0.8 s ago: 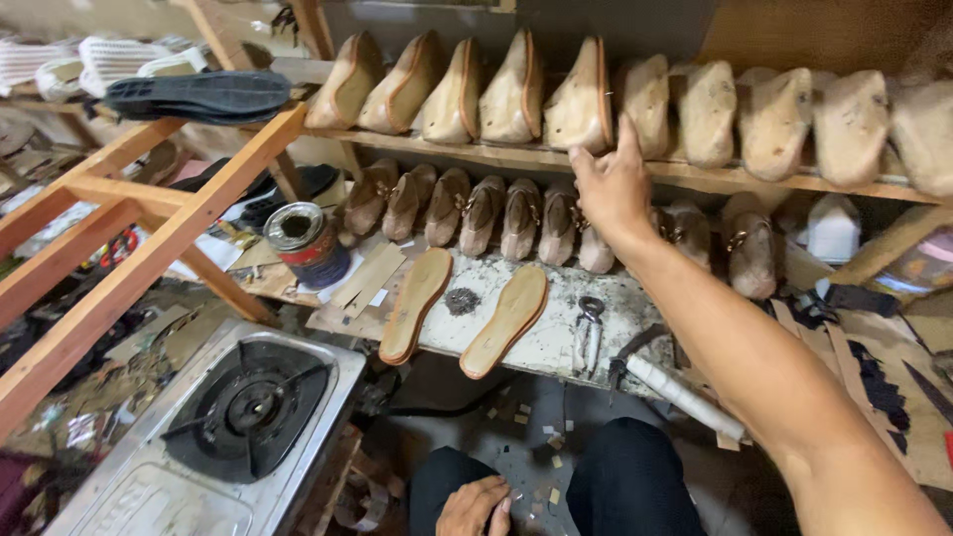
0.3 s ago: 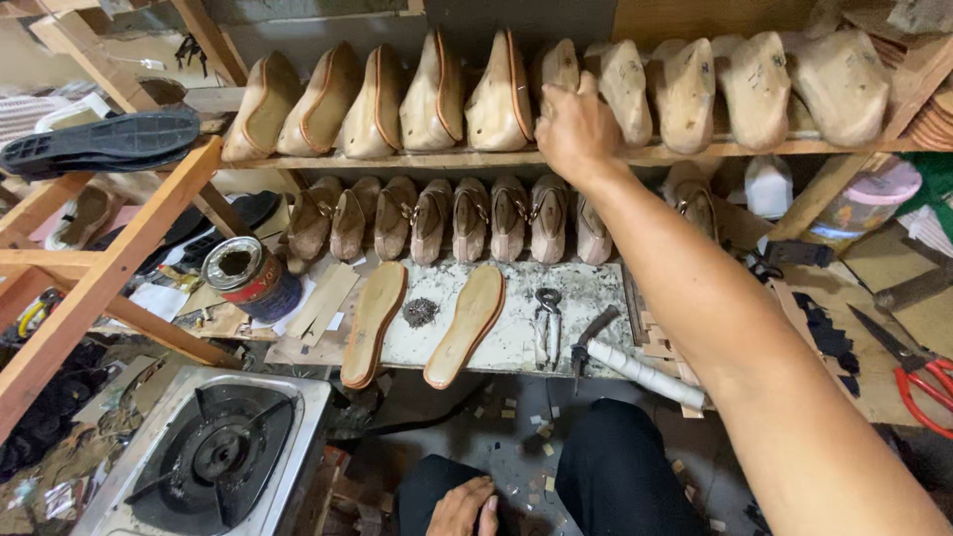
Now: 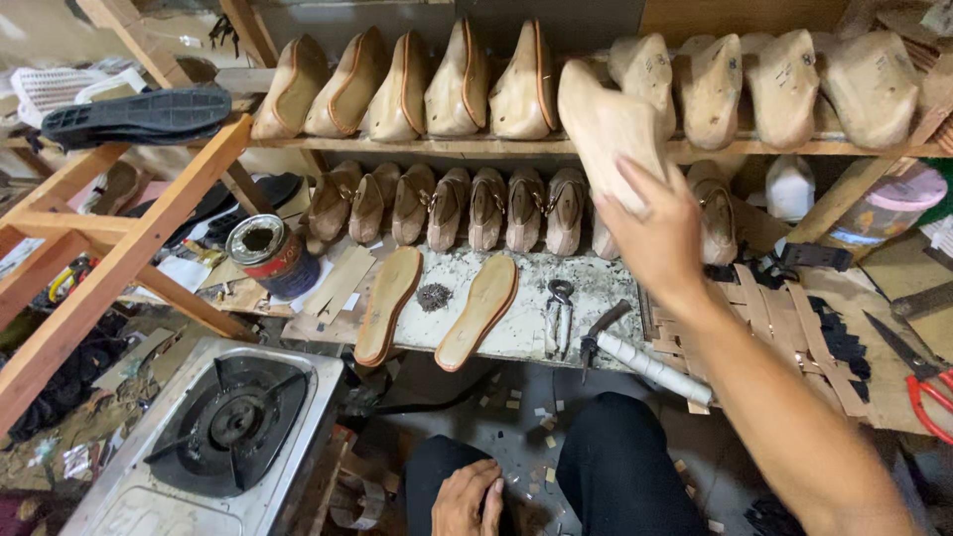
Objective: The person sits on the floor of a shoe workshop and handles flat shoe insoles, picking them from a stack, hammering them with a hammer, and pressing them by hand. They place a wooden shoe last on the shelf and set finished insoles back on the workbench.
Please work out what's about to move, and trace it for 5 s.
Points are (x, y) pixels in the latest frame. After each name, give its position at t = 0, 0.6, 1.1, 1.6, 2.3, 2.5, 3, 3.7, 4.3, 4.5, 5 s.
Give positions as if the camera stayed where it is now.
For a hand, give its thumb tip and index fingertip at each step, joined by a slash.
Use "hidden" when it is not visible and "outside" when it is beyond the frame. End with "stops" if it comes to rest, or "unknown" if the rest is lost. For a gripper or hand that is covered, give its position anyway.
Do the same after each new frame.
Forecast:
wooden shoe last: (610, 131) (596, 446) (601, 521) (594, 535) (596, 508) (596, 508) (596, 508) (581, 534) hidden hidden hidden
tan insole with orange edge: (478, 310) (478, 310) (478, 310) (478, 310) (478, 310) (500, 297) (604, 443) (652, 495) (606, 499) (607, 505) (611, 512)
left hand: (498, 483)/(497, 472) (586, 523)/(558, 445) outside/(554, 498) outside/(568, 530) (506, 396)/(485, 363) (495, 359)/(484, 338) (549, 505)/(555, 465) outside/(548, 513) outside/(518, 495) outside/(515, 498) (553, 531)/(533, 499)
right hand: (611, 209)/(625, 170) (653, 488)/(650, 462) outside outside outside outside outside outside/(656, 506) outside/(562, 512) outside/(560, 517) outside/(560, 527)

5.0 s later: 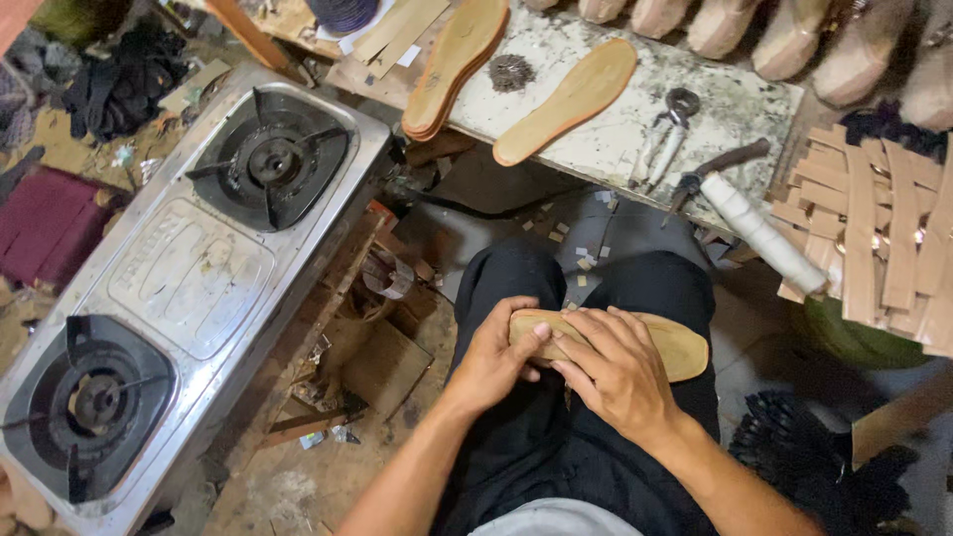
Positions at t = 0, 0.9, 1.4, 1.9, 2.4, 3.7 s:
tan insole with orange edge: (610, 342) (567, 400) (585, 335) (556, 293) (542, 280) (588, 326)
left hand: (546, 334)/(536, 302) (466, 388)/(465, 357) (516, 324)/(514, 306) (507, 297)/(503, 278) (497, 284)/(496, 269) (528, 313)/(525, 293)
right hand: (560, 368)/(556, 331) (631, 420)/(651, 372) (645, 270)/(655, 226) (496, 56)/(491, 45) (494, 41)/(494, 39) (565, 314)/(554, 304)

